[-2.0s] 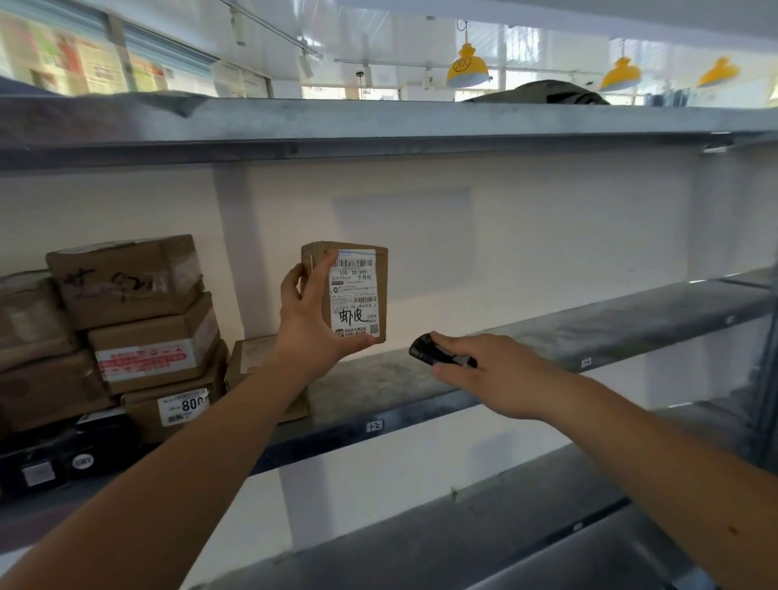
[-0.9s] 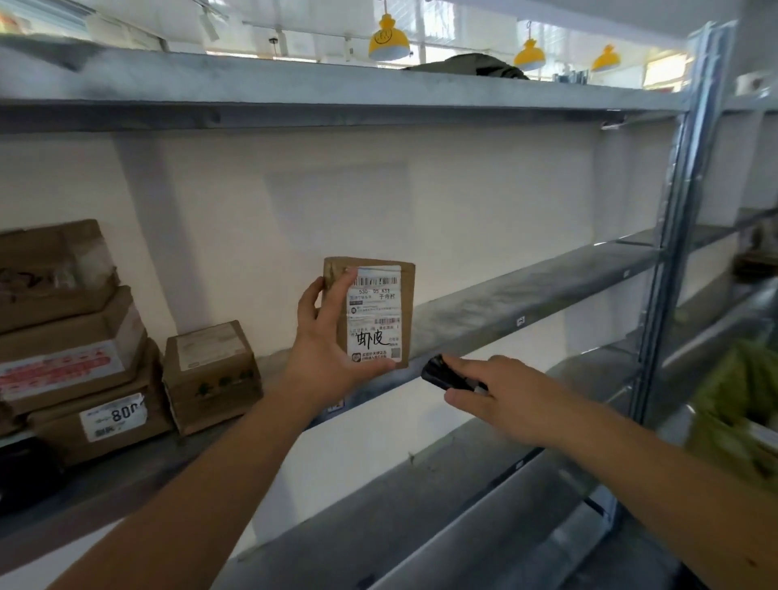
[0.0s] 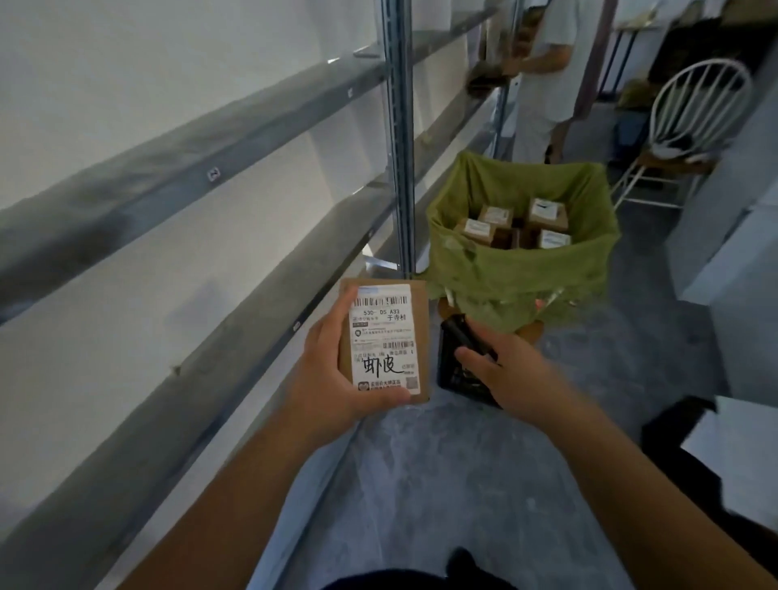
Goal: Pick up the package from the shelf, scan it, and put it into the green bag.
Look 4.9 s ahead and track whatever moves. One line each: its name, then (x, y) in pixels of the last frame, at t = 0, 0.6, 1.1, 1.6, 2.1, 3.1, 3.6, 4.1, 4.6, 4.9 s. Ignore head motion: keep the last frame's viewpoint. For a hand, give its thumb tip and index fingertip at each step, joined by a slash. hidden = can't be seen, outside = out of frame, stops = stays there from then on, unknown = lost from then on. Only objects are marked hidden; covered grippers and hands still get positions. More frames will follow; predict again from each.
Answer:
black handheld barcode scanner: (463, 336) (547, 310) (547, 247) (558, 211) (565, 196) (519, 213) (441, 315) (298, 428) outside outside
cardboard box with black handwriting on white label: (384, 341) (474, 296) (508, 231) (514, 217) (513, 240) (516, 235) (516, 235) hidden hidden hidden
left hand: (413, 397)/(355, 286) (503, 328)/(461, 254) (521, 241)/(496, 197) (520, 207)/(507, 186) (520, 228)/(514, 213) (495, 241)/(479, 250) (443, 355)/(387, 362) (324, 502)/(204, 555) outside outside
right hand: (458, 347)/(463, 314) (540, 320)/(561, 292) (541, 251)/(560, 234) (553, 214)/(572, 203) (565, 198)/(572, 189) (525, 215)/(511, 204) (455, 323)/(425, 302) (322, 439)/(266, 412) outside outside

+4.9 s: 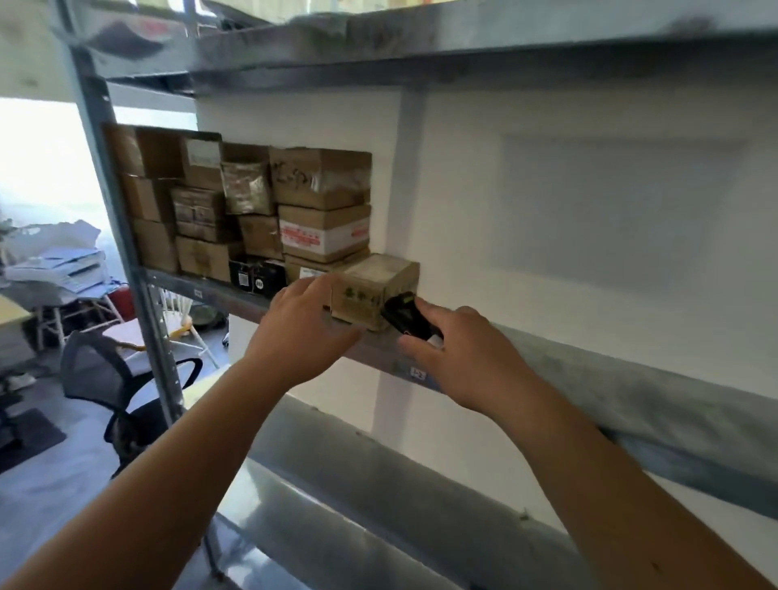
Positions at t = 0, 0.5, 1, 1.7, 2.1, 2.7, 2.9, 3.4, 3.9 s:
black handheld barcode scanner: (408, 316) (416, 276) (436, 284) (436, 290) (432, 299) (417, 341) (404, 351) (403, 368) (435, 386)
cardboard box with beige label: (376, 290) (376, 290) (401, 298) (395, 286) (385, 270) (383, 269) (383, 273) (383, 276) (381, 299)
left hand: (364, 327)/(341, 271) (375, 281)/(369, 258) (411, 280)/(413, 258) (387, 293)/(399, 245) (385, 307)/(381, 222) (393, 320)/(376, 223) (391, 324)/(374, 228) (389, 329)/(373, 234) (381, 359)/(361, 247)
right hand: (403, 330)/(417, 291) (405, 284)/(414, 266) (423, 288)/(432, 274) (421, 295)/(435, 283) (415, 304)/(437, 292) (405, 348)/(428, 323) (390, 361)/(413, 331) (388, 383)/(414, 349) (416, 392)/(444, 368)

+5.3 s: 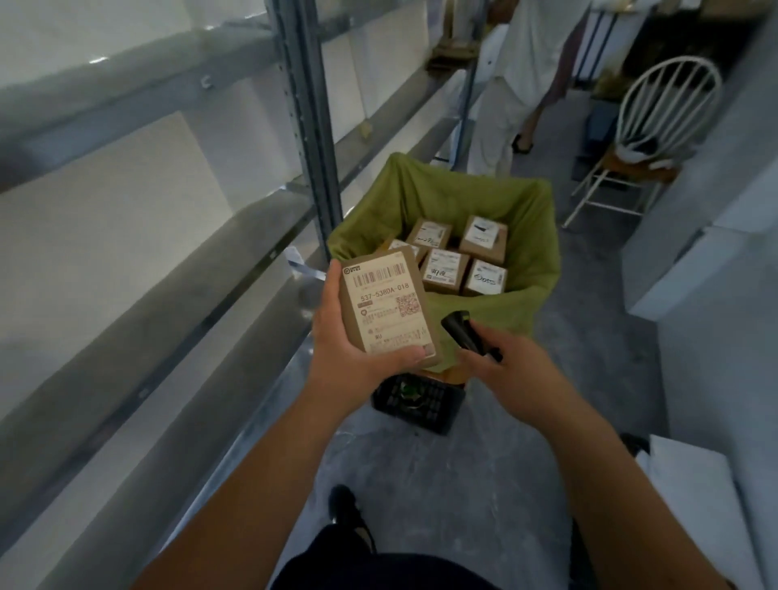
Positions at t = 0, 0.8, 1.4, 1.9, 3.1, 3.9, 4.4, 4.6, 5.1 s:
black handheld barcode scanner: (466, 333) (481, 244) (482, 224) (487, 215) (427, 223) (381, 300) (266, 445) outside hidden
cardboard box with beige label: (388, 308) (426, 211) (442, 199) (450, 219) (451, 220) (451, 220) hidden hidden hidden
left hand: (429, 355)/(335, 258) (439, 225)/(409, 178) (456, 208)/(421, 178) (448, 221)/(436, 204) (402, 227)/(389, 202) (388, 335)/(340, 312) (279, 532)/(170, 528) outside unknown
right hand: (460, 348)/(468, 315) (473, 248)/(493, 237) (479, 226)/(488, 220) (485, 213)/(489, 214) (427, 226)/(435, 213) (390, 308)/(375, 282) (285, 463)/(247, 418) outside unknown

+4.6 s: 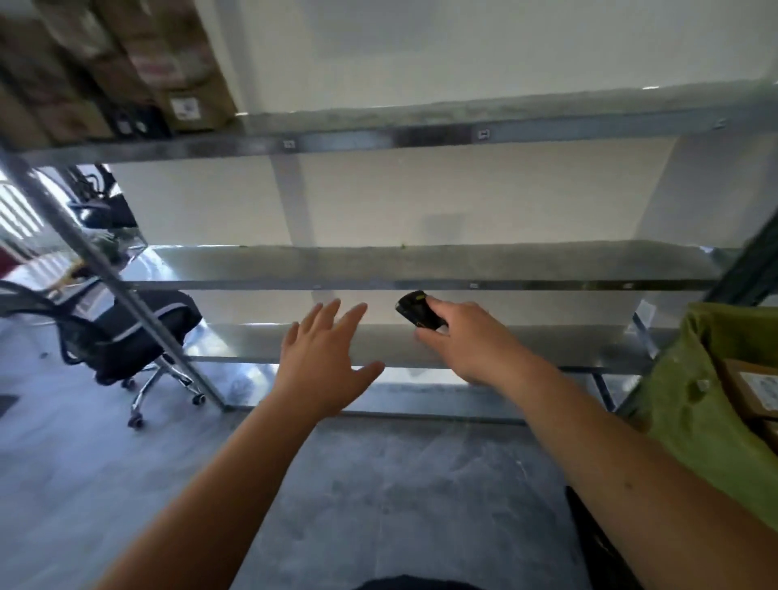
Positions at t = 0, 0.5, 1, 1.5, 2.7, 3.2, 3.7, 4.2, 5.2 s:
black handheld barcode scanner: (419, 310) (249, 206) (183, 72) (158, 17) outside (257, 7) (308, 74) (311, 87) (298, 125)
cardboard box with black marker writing on its side: (152, 17) (152, 17) (152, 17) (152, 17) outside (235, 18) (294, 106) (299, 100) (293, 74)
left hand: (384, 357)/(361, 296) (201, 245)/(171, 178) (158, 101)/(122, 36) (123, 28)/outside outside outside (268, 68)/(268, 67) (274, 79)/(269, 49) (290, 112)/(265, 35)
right hand: (415, 328)/(419, 304) (247, 223)/(253, 202) (184, 88)/(175, 62) (156, 30)/(157, 19) (179, 8)/(197, 8) (249, 16)/(266, 27) (298, 82)/(312, 81) (301, 90)/(316, 86) (291, 130)/(298, 127)

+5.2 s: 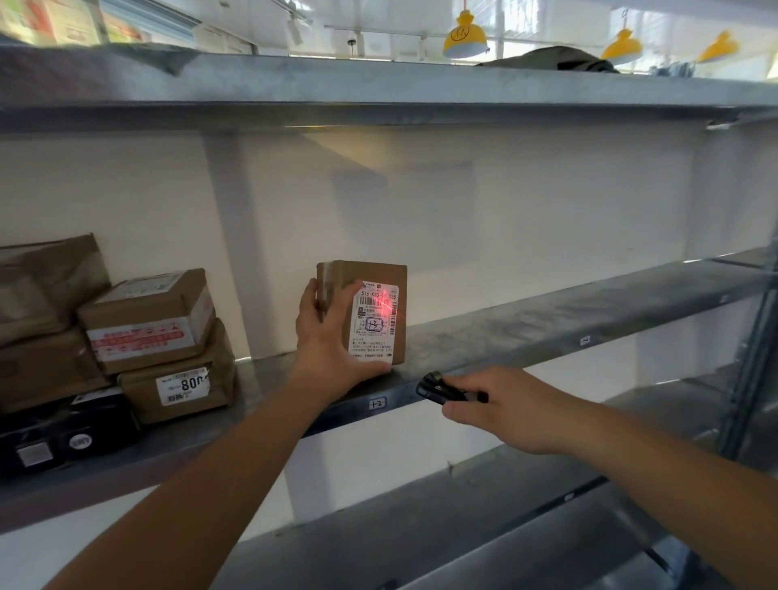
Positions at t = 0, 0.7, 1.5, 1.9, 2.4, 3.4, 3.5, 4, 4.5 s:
black handheld barcode scanner: (444, 391) (476, 384) outside outside outside outside outside outside outside
cardboard box with black marker writing on its side: (365, 313) (382, 328) (433, 482) outside outside outside outside outside outside
left hand: (398, 367)/(356, 281) (416, 386)/(356, 291) outside/(423, 415) outside outside outside outside outside outside
right hand: (443, 403)/(432, 390) (475, 400)/(463, 371) outside/(548, 574) outside outside outside outside outside outside

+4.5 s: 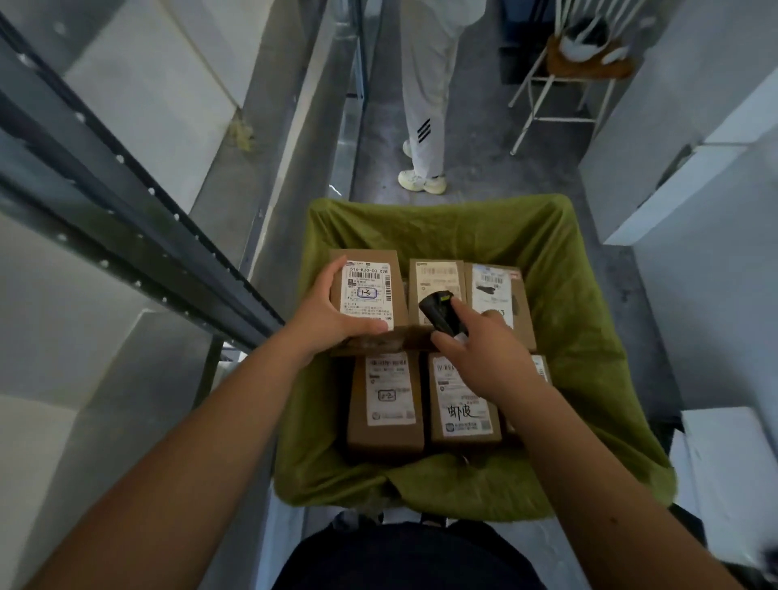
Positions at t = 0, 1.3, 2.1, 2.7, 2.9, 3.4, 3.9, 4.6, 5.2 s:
black handheld barcode scanner: (442, 313) (402, 347) outside hidden hidden hidden hidden hidden hidden
left hand: (387, 332)/(346, 258) (363, 384)/(336, 344) outside unknown
right hand: (437, 329)/(459, 290) (406, 366)/(411, 318) outside unknown

